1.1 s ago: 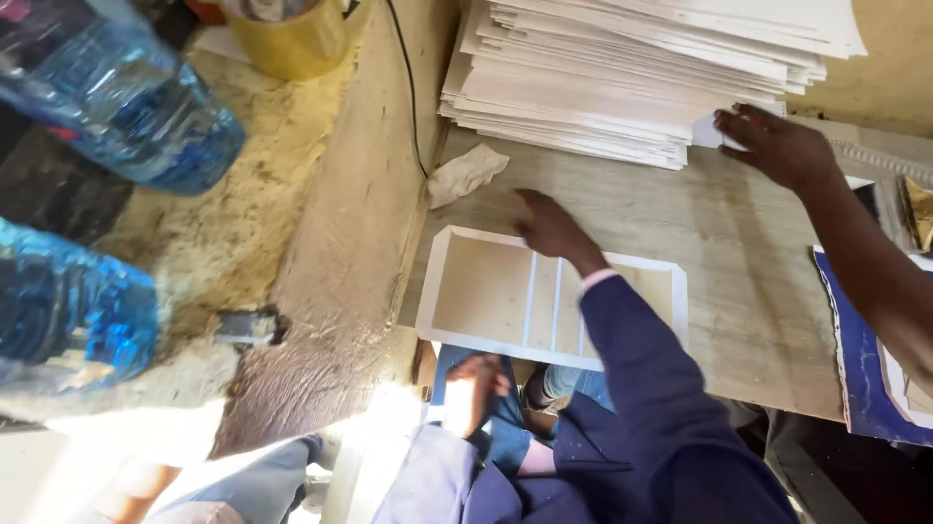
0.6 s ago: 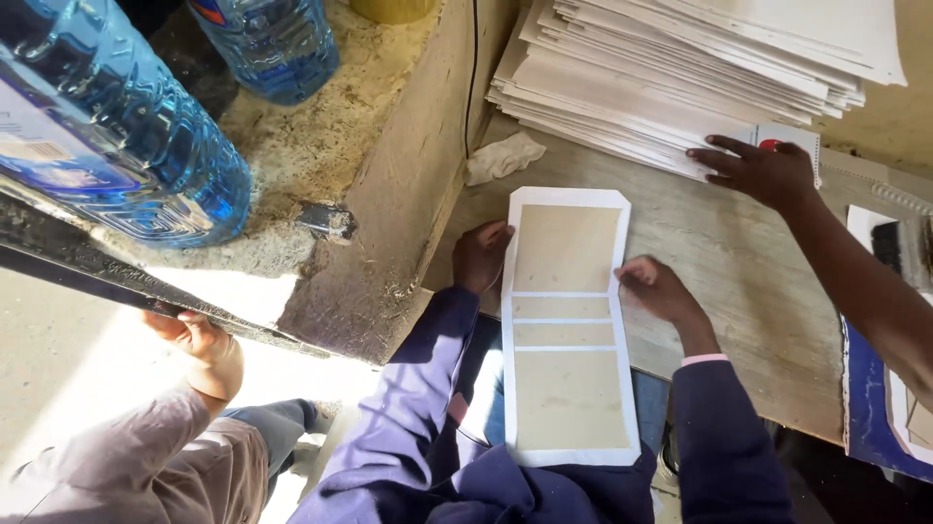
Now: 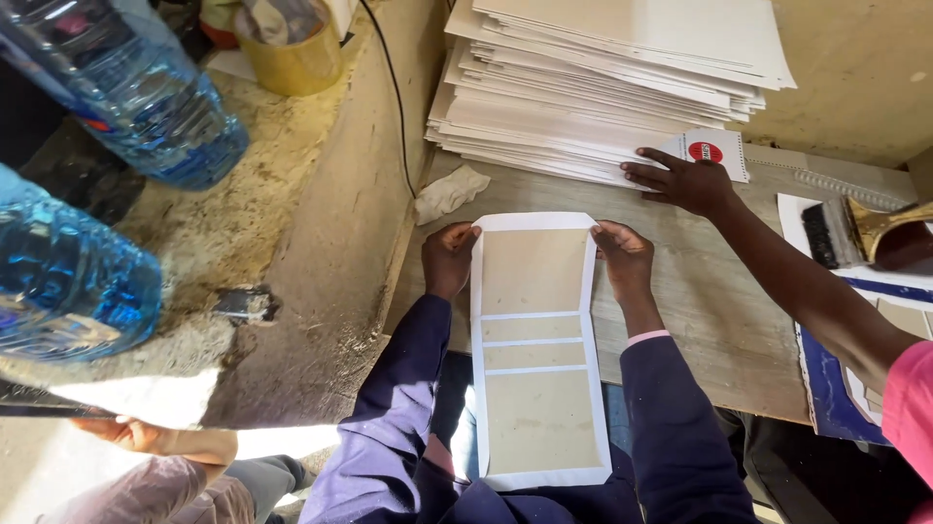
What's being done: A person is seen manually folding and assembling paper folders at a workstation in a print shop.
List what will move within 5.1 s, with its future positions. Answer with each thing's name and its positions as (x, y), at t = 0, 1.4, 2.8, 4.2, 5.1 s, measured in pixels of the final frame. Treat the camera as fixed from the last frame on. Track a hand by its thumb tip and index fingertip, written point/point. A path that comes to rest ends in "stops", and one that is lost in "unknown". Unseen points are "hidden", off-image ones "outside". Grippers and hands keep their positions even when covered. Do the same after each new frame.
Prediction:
white-edged cardboard folder cover: (535, 346) (546, 352) (546, 364) (546, 347) (523, 350)
left hand: (475, 229)/(479, 226) (506, 240)/(509, 242) (516, 270)/(519, 246) (470, 266)/(480, 263) (477, 234)/(481, 230)
right hand: (594, 228)/(597, 223) (628, 249)/(622, 248) (536, 273)/(564, 270) (504, 407)/(507, 391) (591, 245)/(591, 237)

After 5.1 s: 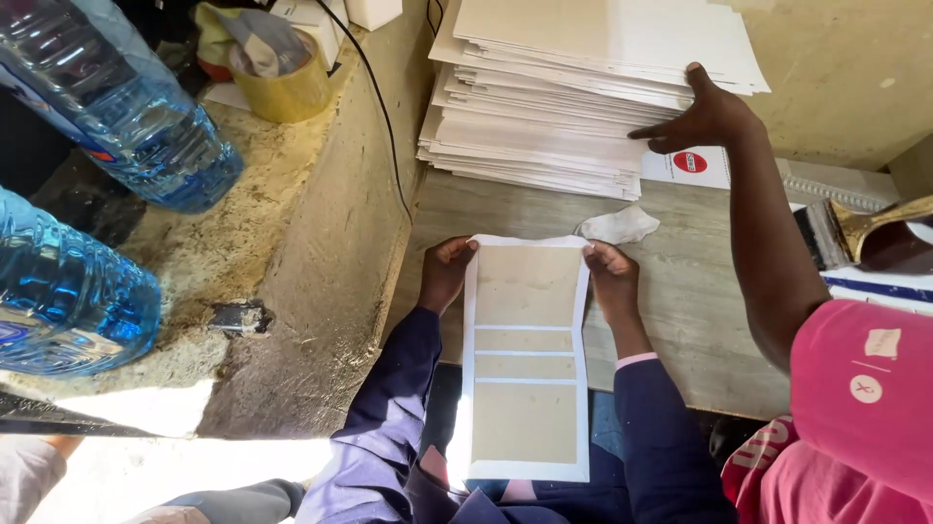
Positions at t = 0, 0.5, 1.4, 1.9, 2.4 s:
left hand: (474, 242)/(479, 237) (468, 248)/(469, 242) (467, 256)/(464, 249) (464, 260)/(468, 254) (472, 254)/(475, 258)
right hand: (586, 249)/(586, 241) (580, 248)/(579, 242) (578, 253)/(575, 253) (581, 244)/(571, 247) (537, 179)/(556, 161)

